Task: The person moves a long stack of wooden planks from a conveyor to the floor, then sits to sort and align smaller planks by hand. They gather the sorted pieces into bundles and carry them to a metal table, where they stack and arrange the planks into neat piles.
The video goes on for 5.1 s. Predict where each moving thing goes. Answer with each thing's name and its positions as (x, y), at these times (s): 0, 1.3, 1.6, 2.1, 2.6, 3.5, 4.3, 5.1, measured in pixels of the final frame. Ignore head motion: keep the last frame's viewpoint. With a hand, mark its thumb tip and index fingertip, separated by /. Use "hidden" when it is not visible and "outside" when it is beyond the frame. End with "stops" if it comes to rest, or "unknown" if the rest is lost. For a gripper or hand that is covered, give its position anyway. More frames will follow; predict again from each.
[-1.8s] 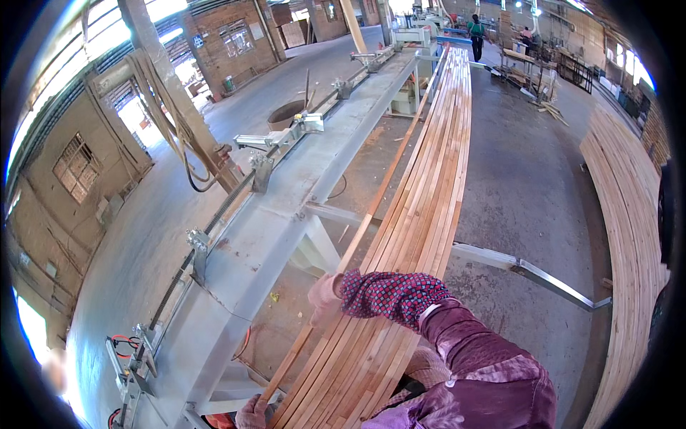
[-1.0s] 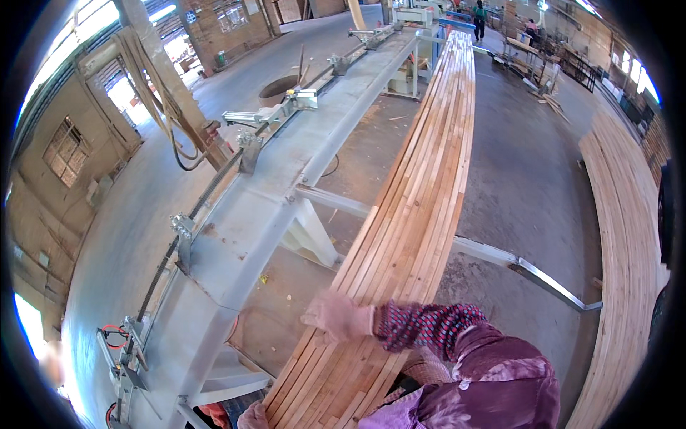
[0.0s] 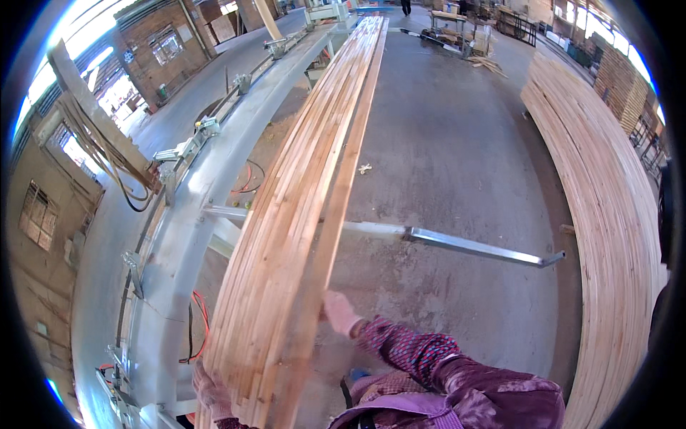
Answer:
bundle of long wooden planks: (284, 252) (311, 156) (337, 168) (337, 168) (337, 168) (337, 168) (337, 168) (289, 215)
left hand: (216, 373)/(198, 364) (294, 215)/(269, 208) (368, 259)/(339, 260) (454, 272)/(431, 270) (496, 296)/(478, 309) (497, 268)/(489, 283) (340, 305)/(333, 307) (334, 187)/(330, 203)
right hand: (320, 301)/(319, 300) (332, 247)/(332, 254) (420, 239)/(412, 242) (526, 216)/(522, 222) (533, 243)/(528, 246) (512, 194)/(506, 196) (353, 146)/(346, 154) (281, 150)/(278, 156)

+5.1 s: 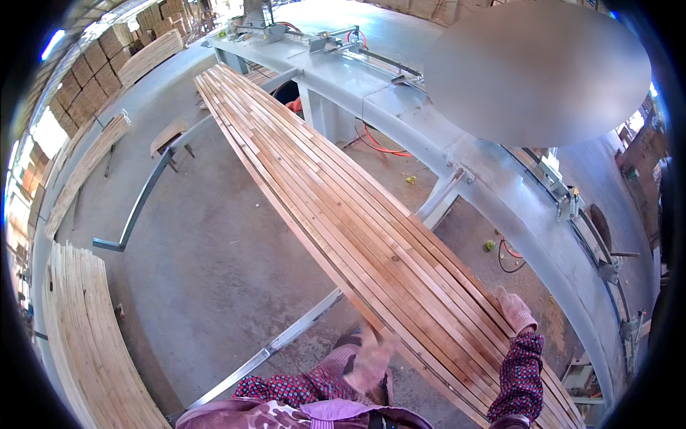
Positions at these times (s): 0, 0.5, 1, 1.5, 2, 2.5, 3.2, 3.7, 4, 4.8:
bundle of long wooden planks: (397, 263) (387, 294) (285, 384) outside outside outside (501, 419) stops
left hand: (389, 328)/(384, 315) (396, 344)/(399, 336) (297, 402)/(309, 393) (240, 414)/(257, 413) (312, 423)/(302, 412) outside outside outside outside unknown
right hand: (499, 299)/(496, 292) (489, 314)/(491, 304) (388, 387)/(403, 392) (305, 424)/(314, 425) (273, 396)/(289, 397) (252, 419)/(265, 416) outside unknown

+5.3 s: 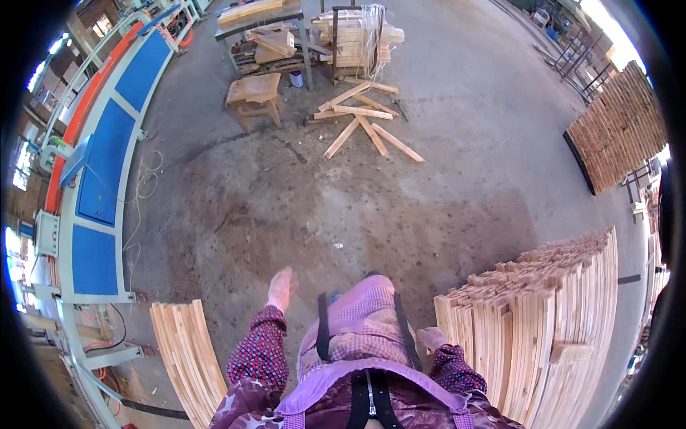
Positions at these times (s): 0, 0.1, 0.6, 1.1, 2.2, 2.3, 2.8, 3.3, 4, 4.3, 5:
short wooden plank with jagged end: (362, 112) (362, 112) (362, 112) (362, 112) (343, 123) (332, 136) (322, 143) (321, 141) (326, 145) (326, 143) (317, 141)
short wooden plank: (342, 138) (342, 138) (342, 138) (342, 138) (342, 138) (342, 138) (337, 124) (327, 111) (338, 136) (339, 136) (332, 146)
left hand: (287, 272)/(292, 272) (286, 246)/(291, 246) (299, 235)/(301, 244) (293, 144)/(294, 152) (347, 128)/(349, 128) (338, 134)/(340, 134) (311, 149)/(316, 145) (325, 141)/(318, 146) (315, 147)/(319, 150) (322, 148)/(324, 151) (320, 147)/(316, 149)
right hand: (419, 330)/(420, 334) (424, 322)/(425, 324) (410, 164)/(414, 169) (371, 141)/(378, 148) (353, 127)/(351, 122) (348, 136)/(344, 130) (348, 126)/(344, 119) (327, 109)/(325, 114) (343, 136)/(343, 145) (344, 136)/(343, 144) (339, 150)/(339, 154)

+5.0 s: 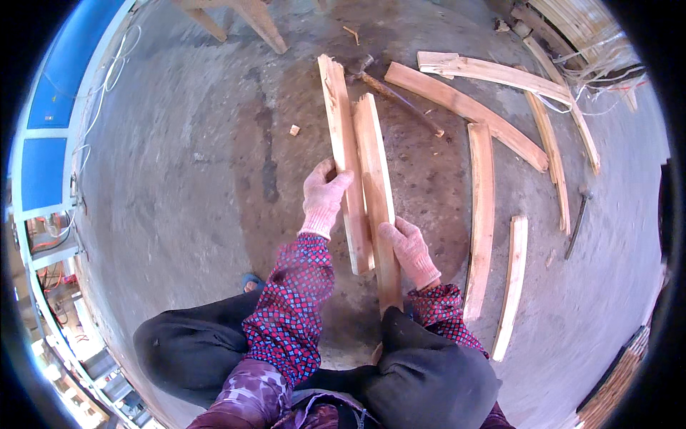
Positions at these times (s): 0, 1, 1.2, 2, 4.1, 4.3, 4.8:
short wooden plank with jagged end: (346, 161) (327, 159) (322, 145) (336, 131) (347, 128) (327, 128) (323, 127)
short wooden plank: (378, 198) (373, 199) (361, 194) (344, 190) (339, 185) (334, 200) (339, 187)
short wooden plank: (481, 220) (481, 220) (481, 220) (481, 220) (463, 186) (424, 167) (420, 148)
left hand: (349, 173)/(342, 164) (371, 179)/(347, 165) (370, 183)/(338, 162) (352, 167)/(319, 141) (346, 164)/(314, 142) stops
right hand: (384, 226)/(380, 230) (363, 235)/(385, 219) (353, 236)/(378, 221) (354, 248)/(373, 228) (467, 183)/(456, 164) (452, 175)/(446, 147) (448, 143)/(404, 142)

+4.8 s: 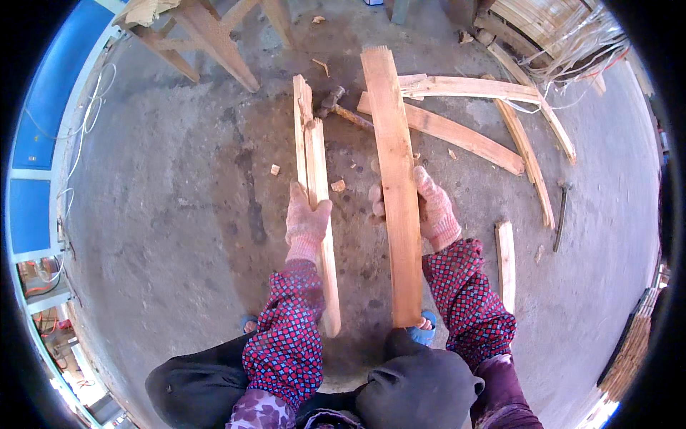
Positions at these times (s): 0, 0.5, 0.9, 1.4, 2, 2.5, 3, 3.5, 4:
short wooden plank with jagged end: (302, 172) (299, 176) (293, 177) (295, 177) (291, 174) (277, 176) (280, 180) (274, 179) (281, 184)
short wooden plank: (323, 220) (323, 221) (317, 222) (315, 223) (315, 224) (301, 244) (295, 237) (293, 242) (303, 241)
short wooden plank: (398, 182) (355, 213) (337, 221) (327, 224) (325, 226) (317, 236) stops
short pale wooden plank: (507, 273) (507, 273) (507, 273) (507, 273) (507, 273) (507, 273) (510, 289) (480, 247) (467, 232)
left hand: (324, 202)/(292, 184) (321, 203)/(289, 187) (315, 201)/(283, 191) (303, 197)/(288, 191) (305, 196)/(289, 191) (319, 203)/(277, 187) (311, 197)/(275, 182) (310, 202)/(267, 185) (316, 205)/(277, 190)
right hand: (423, 168)/(381, 172) (365, 209)/(351, 212) (333, 217)/(337, 208) (318, 224)/(338, 221) (321, 224)/(337, 221) (338, 260)/(348, 243) (496, 296)/(513, 286) (443, 274)/(478, 265) (424, 256)/(459, 247)

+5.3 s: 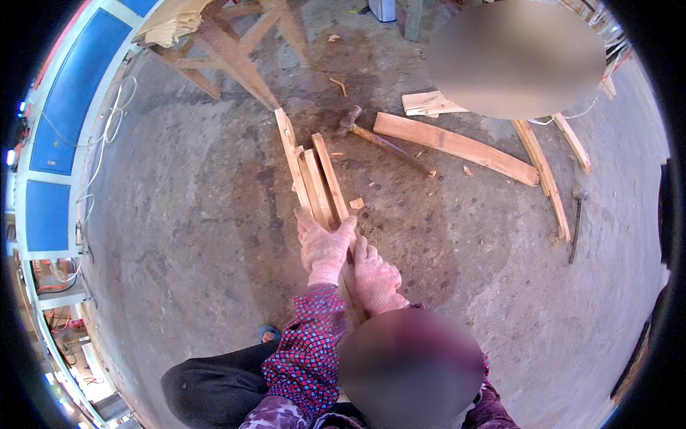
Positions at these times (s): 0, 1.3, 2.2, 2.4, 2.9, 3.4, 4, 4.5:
short wooden plank: (325, 220) (325, 240) (327, 235) (329, 235) (328, 234) (331, 236) (317, 238) (319, 250)
short wooden plank: (333, 231) (333, 247) (336, 239) (339, 238) (339, 239) (342, 240) (327, 240) (328, 253)
short pale wooden plank: (345, 223) (341, 237) (344, 236) (347, 233) (347, 237) (350, 240) (338, 242) (340, 254)
short reddish wooden plank: (459, 145) (468, 219) (429, 230) (389, 236) (370, 224) (359, 210) (339, 210) (333, 223)
left hand: (351, 221)/(295, 211) (339, 225)/(289, 209) (345, 223)/(295, 210) (351, 221)/(296, 208) (351, 222)/(297, 209) (352, 232)/(298, 217) (344, 235)/(308, 211) (342, 235)/(292, 211)
right hand: (359, 265)/(366, 241) (486, 227)/(480, 205) (441, 261)/(429, 233) (407, 261)/(388, 238) (380, 230)/(373, 213) (362, 213)/(367, 196) (337, 218)/(343, 216) (499, 178)/(519, 166)

